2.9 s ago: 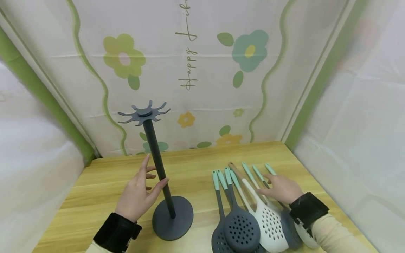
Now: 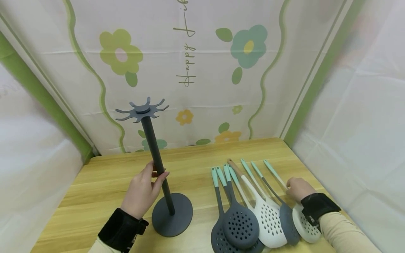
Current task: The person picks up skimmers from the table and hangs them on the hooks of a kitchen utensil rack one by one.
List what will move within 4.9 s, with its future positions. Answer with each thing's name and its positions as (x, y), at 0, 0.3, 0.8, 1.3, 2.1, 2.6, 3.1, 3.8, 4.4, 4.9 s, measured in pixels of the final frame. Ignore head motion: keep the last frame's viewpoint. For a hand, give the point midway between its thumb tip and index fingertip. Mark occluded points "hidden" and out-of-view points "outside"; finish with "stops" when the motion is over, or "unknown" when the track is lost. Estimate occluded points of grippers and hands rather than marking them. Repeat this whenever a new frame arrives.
white skimmer with mint handle: (287, 189) (286, 189) (287, 189) (287, 187) (281, 181) (279, 179) (275, 178) (270, 176) (267, 174) (265, 174)
right hand: (292, 191) (290, 192) (292, 194) (290, 190) (283, 184) (280, 183) (275, 181) (272, 180) (269, 178) (266, 176)

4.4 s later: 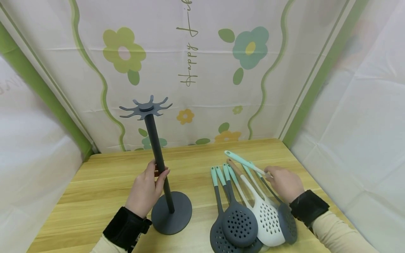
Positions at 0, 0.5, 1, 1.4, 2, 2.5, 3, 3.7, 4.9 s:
white skimmer with mint handle: (266, 174) (264, 173) (261, 172) (259, 172) (255, 172) (253, 171) (249, 170) (245, 169) (232, 168)
right hand: (268, 178) (265, 176) (261, 175) (258, 173) (255, 174) (252, 173) (249, 172) (246, 171) (231, 173)

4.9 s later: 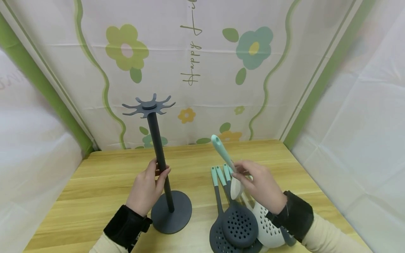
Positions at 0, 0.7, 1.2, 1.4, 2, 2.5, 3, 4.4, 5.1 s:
white skimmer with mint handle: (234, 169) (224, 165) (220, 158) (217, 156) (209, 152) (204, 146) (202, 148) (182, 155) (177, 150)
right hand: (232, 173) (224, 171) (220, 164) (217, 163) (207, 157) (202, 151) (200, 153) (183, 164) (208, 160)

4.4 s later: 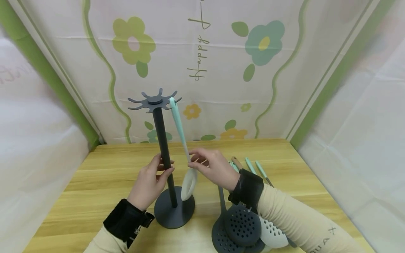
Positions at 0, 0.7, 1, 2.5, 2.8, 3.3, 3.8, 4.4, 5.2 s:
white skimmer with mint handle: (187, 152) (184, 143) stops
right hand: (187, 162) (213, 158) (219, 162) (244, 173) (250, 175) (256, 176) (266, 181) (272, 186) (274, 190)

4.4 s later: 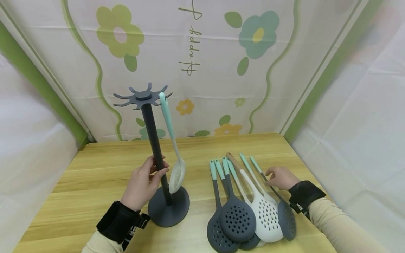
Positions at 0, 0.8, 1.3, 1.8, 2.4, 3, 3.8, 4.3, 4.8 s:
gray skimmer with mint handle: (271, 187) (271, 186) (271, 186) (270, 185) (270, 184) (269, 179) (267, 173) (266, 170) (264, 168)
right hand: (267, 182) (269, 185) (271, 188) (270, 188) (270, 187) (267, 180) (264, 173) (262, 170) (261, 168)

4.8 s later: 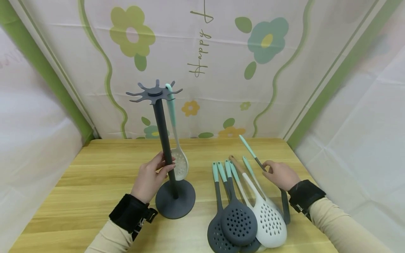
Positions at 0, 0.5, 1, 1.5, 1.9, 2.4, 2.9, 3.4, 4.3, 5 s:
gray skimmer with mint handle: (268, 172) (267, 170) (264, 168) (262, 166) (260, 166) (257, 164) (253, 164) (249, 164) (244, 163) (240, 160)
right hand: (264, 172) (264, 168) (262, 167) (258, 165) (256, 164) (253, 163) (249, 165) (246, 164) (239, 165) (236, 162)

